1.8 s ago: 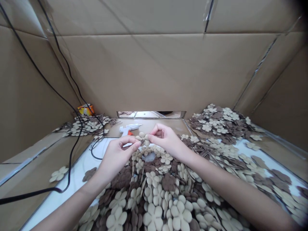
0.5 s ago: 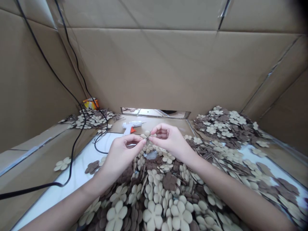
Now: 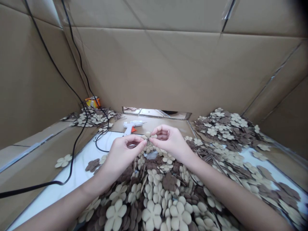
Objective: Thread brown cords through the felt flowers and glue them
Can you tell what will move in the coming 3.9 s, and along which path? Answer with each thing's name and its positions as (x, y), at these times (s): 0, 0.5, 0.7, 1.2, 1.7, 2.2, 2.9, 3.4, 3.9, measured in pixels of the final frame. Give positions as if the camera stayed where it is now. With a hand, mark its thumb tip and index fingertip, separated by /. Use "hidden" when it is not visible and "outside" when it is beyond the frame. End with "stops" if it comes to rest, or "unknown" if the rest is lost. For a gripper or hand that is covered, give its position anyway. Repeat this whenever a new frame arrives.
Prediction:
beige felt flower with brown cords: (147, 136) (148, 137) (148, 137) (149, 136) (150, 135) (150, 135) (153, 133) (157, 131) (159, 130)
left hand: (148, 142)/(147, 146) (148, 143)/(146, 147) (148, 142)/(145, 147) (148, 142)/(145, 147) (148, 140)/(146, 143) (147, 139)/(144, 140) (143, 132)/(147, 141) (144, 135)/(149, 143) (146, 138)/(148, 143)
right hand: (148, 141)/(152, 136) (149, 142)/(152, 136) (149, 143)/(151, 137) (150, 142)/(152, 135) (152, 139)/(155, 132) (151, 140)/(155, 133) (155, 137)/(158, 131) (158, 136)/(160, 129) (160, 135)/(160, 129)

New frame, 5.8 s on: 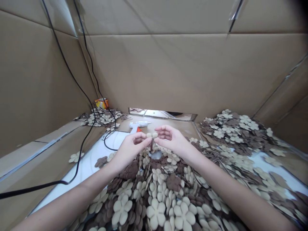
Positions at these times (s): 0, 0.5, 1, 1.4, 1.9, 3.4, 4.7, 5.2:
beige felt flower with brown cords: (152, 136) (150, 133) (154, 137) (155, 137) (153, 139) (147, 132) (151, 138) (151, 138)
left hand: (154, 139)/(150, 144) (150, 136)/(151, 140) (155, 141)/(155, 143) (154, 140)/(156, 142) (155, 142)/(152, 149) (149, 133)/(147, 140) (151, 141)/(151, 145) (152, 140)/(152, 145)
right hand: (154, 142)/(156, 132) (154, 139)/(150, 139) (153, 139)/(154, 138) (155, 140)/(156, 138) (153, 144)/(157, 144) (148, 151)/(146, 163) (153, 147)/(152, 152) (154, 147)/(153, 153)

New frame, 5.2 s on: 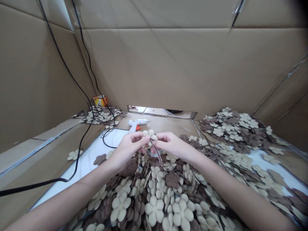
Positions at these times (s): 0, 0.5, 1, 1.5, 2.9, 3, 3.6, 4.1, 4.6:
beige felt flower with brown cords: (150, 135) (148, 135) (148, 139) (147, 140) (125, 125) (126, 125) (139, 128) (139, 128) (125, 124)
white hot glue gun: (137, 124) (137, 124) (137, 124) (137, 124) (137, 124) (137, 124) (139, 123) (141, 123) (131, 113)
left hand: (151, 138)/(150, 143) (150, 137)/(150, 142) (147, 137)/(153, 145) (152, 139)/(151, 146) (124, 120)/(122, 125) (127, 121)/(125, 126) (141, 124)/(140, 124) (142, 123)/(142, 125) (127, 124)/(125, 128)
right hand: (153, 145)/(151, 150) (150, 140)/(152, 149) (153, 144)/(156, 151) (152, 145)/(157, 151) (164, 145)/(162, 147) (165, 146)/(163, 148) (173, 152)/(171, 154) (177, 154)/(176, 157) (167, 155)/(163, 152)

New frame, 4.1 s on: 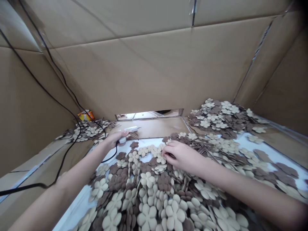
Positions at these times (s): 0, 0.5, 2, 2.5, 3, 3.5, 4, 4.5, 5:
beige felt flower with brown cords: (129, 135) (111, 136) (119, 162) stops
white hot glue gun: (127, 131) (110, 124) (122, 144) stops
left hand: (131, 130)/(131, 132) (113, 135)/(112, 139) (118, 161)/(118, 165) stops
right hand: (166, 155)/(165, 158) (156, 158)/(152, 156) (149, 163)/(142, 155) stops

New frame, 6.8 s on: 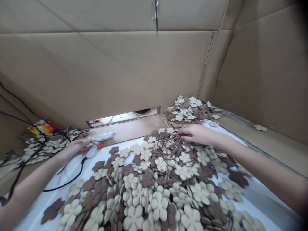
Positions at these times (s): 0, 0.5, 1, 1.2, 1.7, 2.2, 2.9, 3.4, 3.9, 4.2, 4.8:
beige felt flower with brown cords: (91, 141) (102, 141) (120, 142) (127, 142) (119, 132) (125, 135) (112, 128) (122, 135) (128, 139) (126, 137) (126, 136)
white hot glue gun: (100, 139) (94, 142) stops
brown cord: hidden (175, 144) (170, 130) (146, 131) (137, 129) (134, 132) (132, 125) (125, 130) (131, 130) (136, 130) (137, 134)
left hand: (93, 140)/(93, 143) (100, 141)/(99, 146) (123, 142)/(123, 150) (130, 144)/(132, 153) (118, 132)/(126, 133) (125, 137)/(131, 141) (111, 127)/(118, 131) (123, 137)/(128, 140) (131, 141)/(135, 142) (127, 135)/(135, 136) (127, 134)/(135, 135)
right hand: (182, 136)/(178, 134) (178, 147)/(177, 142) (175, 124)/(177, 125) (152, 126)/(155, 126) (141, 129)/(143, 131) (127, 127)/(133, 137) (134, 120)/(134, 126) (123, 128)/(129, 135) (129, 128)/(134, 132) (136, 125)/(142, 129) (135, 131)/(142, 133)

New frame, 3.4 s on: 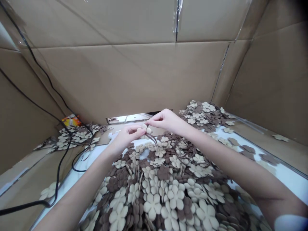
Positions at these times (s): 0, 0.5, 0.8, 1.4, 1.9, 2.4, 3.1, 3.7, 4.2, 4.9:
beige felt flower with brown cords: (146, 129) (151, 133) (148, 131) (147, 131) (152, 134) (153, 133) (147, 131) (134, 131) (141, 130) (120, 121)
brown cord: (148, 125) (153, 126) (157, 126) (157, 130) (157, 131) (155, 129) (157, 126) (157, 124) (154, 130) (152, 133)
left hand: (147, 130)/(150, 134) (154, 134)/(155, 137) (149, 129)/(155, 132) (148, 129)/(154, 131) (154, 134)/(157, 137) (154, 137)/(156, 136) (148, 131)/(146, 137) (136, 130)/(140, 135) (141, 127)/(144, 133) (124, 121)/(126, 123)
right hand: (148, 123)/(151, 130) (153, 124)/(155, 128) (158, 122)/(161, 126) (156, 127)/(160, 130) (154, 132)/(158, 135) (155, 127)/(156, 131) (158, 123)/(161, 128) (161, 120)/(163, 124) (157, 127)/(160, 129) (155, 129)/(159, 132)

